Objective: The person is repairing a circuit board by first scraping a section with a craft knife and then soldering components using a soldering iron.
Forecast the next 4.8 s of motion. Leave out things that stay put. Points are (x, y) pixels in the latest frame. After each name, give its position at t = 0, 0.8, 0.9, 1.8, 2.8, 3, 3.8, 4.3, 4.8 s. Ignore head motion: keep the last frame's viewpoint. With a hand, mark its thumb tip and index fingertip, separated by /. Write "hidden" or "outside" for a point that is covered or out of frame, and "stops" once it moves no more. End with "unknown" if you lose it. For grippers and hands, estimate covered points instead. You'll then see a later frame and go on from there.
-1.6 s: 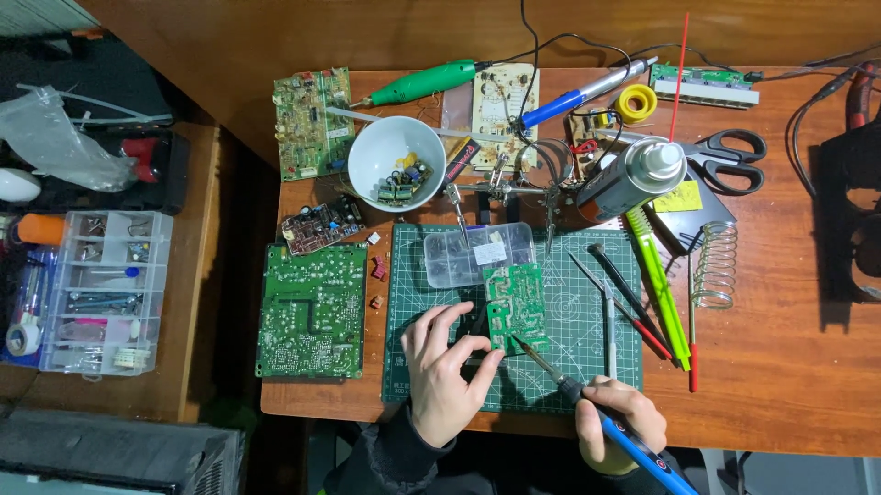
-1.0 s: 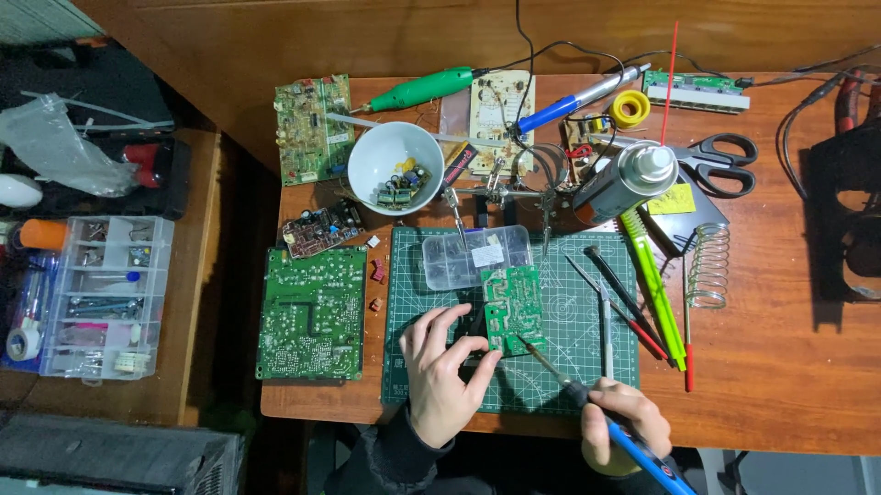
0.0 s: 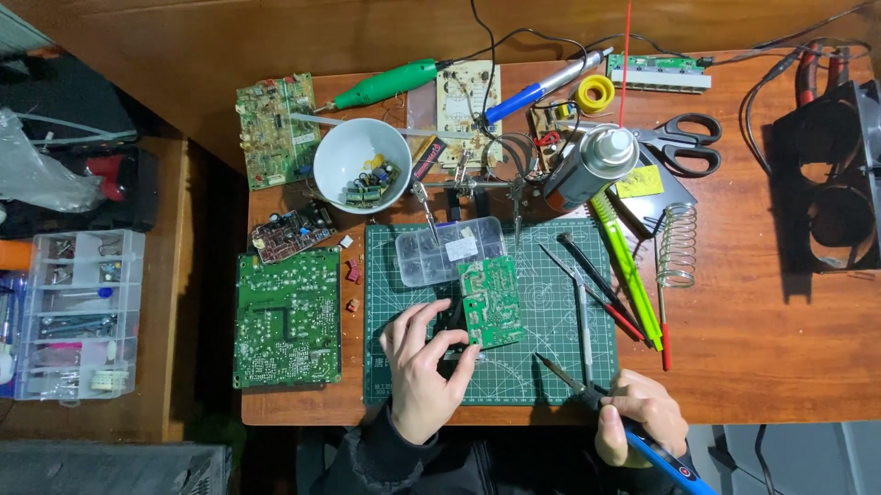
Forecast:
blue soldering iron with display: (628, 429) (588, 416) (586, 414) (575, 410) (572, 411) stops
right hand: (605, 405)/(607, 417) (571, 395)/(574, 389) (567, 394)/(571, 388) (558, 393)/(562, 389) (554, 392)/(559, 386) (558, 395)/(562, 388) (555, 395)/(558, 392) stops

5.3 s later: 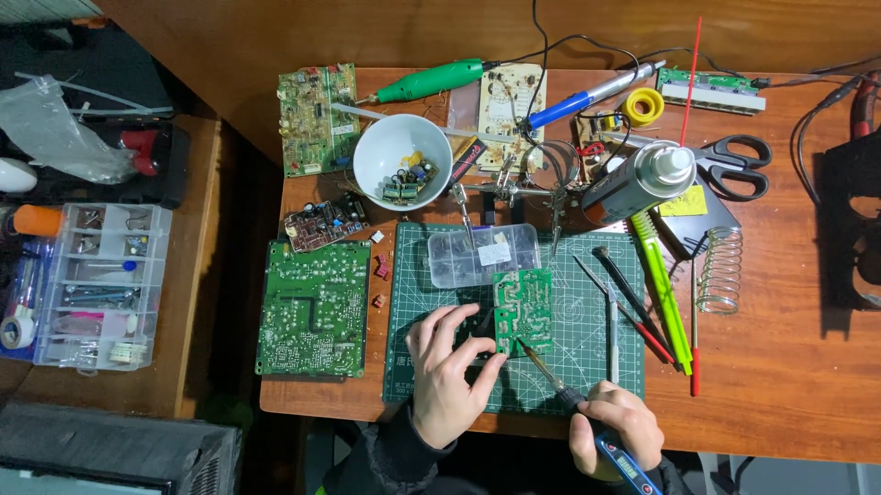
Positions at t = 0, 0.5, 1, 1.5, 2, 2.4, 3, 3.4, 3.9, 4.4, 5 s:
right hand: (578, 412)/(584, 408) (574, 416)/(580, 411) (571, 413)/(575, 412) (577, 417)/(581, 413) (578, 414)/(581, 413) (596, 414)/(598, 407) (592, 398)/(596, 407) (592, 407)/(594, 404) stops

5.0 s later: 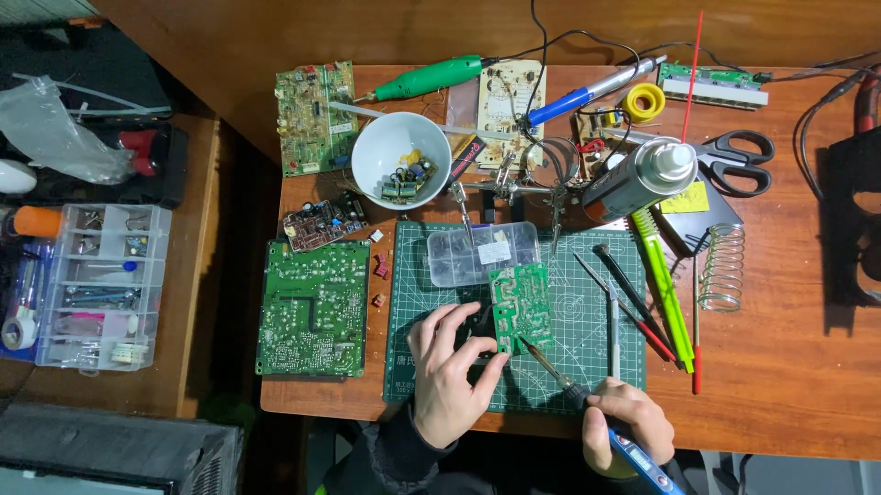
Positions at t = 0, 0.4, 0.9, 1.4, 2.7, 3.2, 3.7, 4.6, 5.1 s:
blue soldering iron with display: (607, 430) (604, 430) (604, 429) (601, 429) (607, 427) (606, 427) (609, 428) (635, 418) (626, 416)
right hand: (593, 406)/(593, 405) (589, 407)/(589, 402) (585, 409)/(589, 405) (583, 409)/(583, 404) (591, 401)/(592, 403) (588, 403)/(588, 402) (590, 399)/(590, 398) (618, 399)/(614, 390) (603, 392)/(608, 391)

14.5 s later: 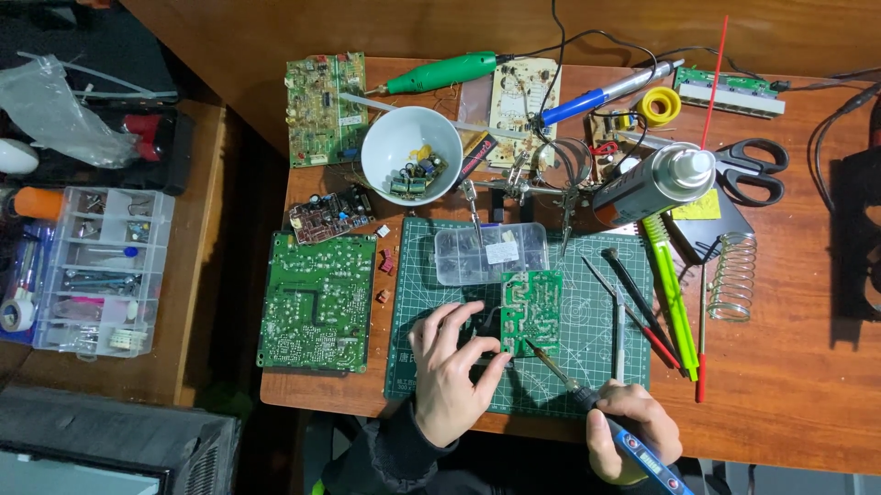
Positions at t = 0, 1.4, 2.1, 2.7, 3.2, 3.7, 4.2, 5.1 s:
right hand: (594, 409)/(601, 407) (603, 408)/(607, 402) (605, 400)/(610, 402) (606, 401)/(615, 410) (611, 400)/(614, 412) (608, 398)/(614, 412) (615, 400)/(616, 413) (593, 410)/(599, 412)

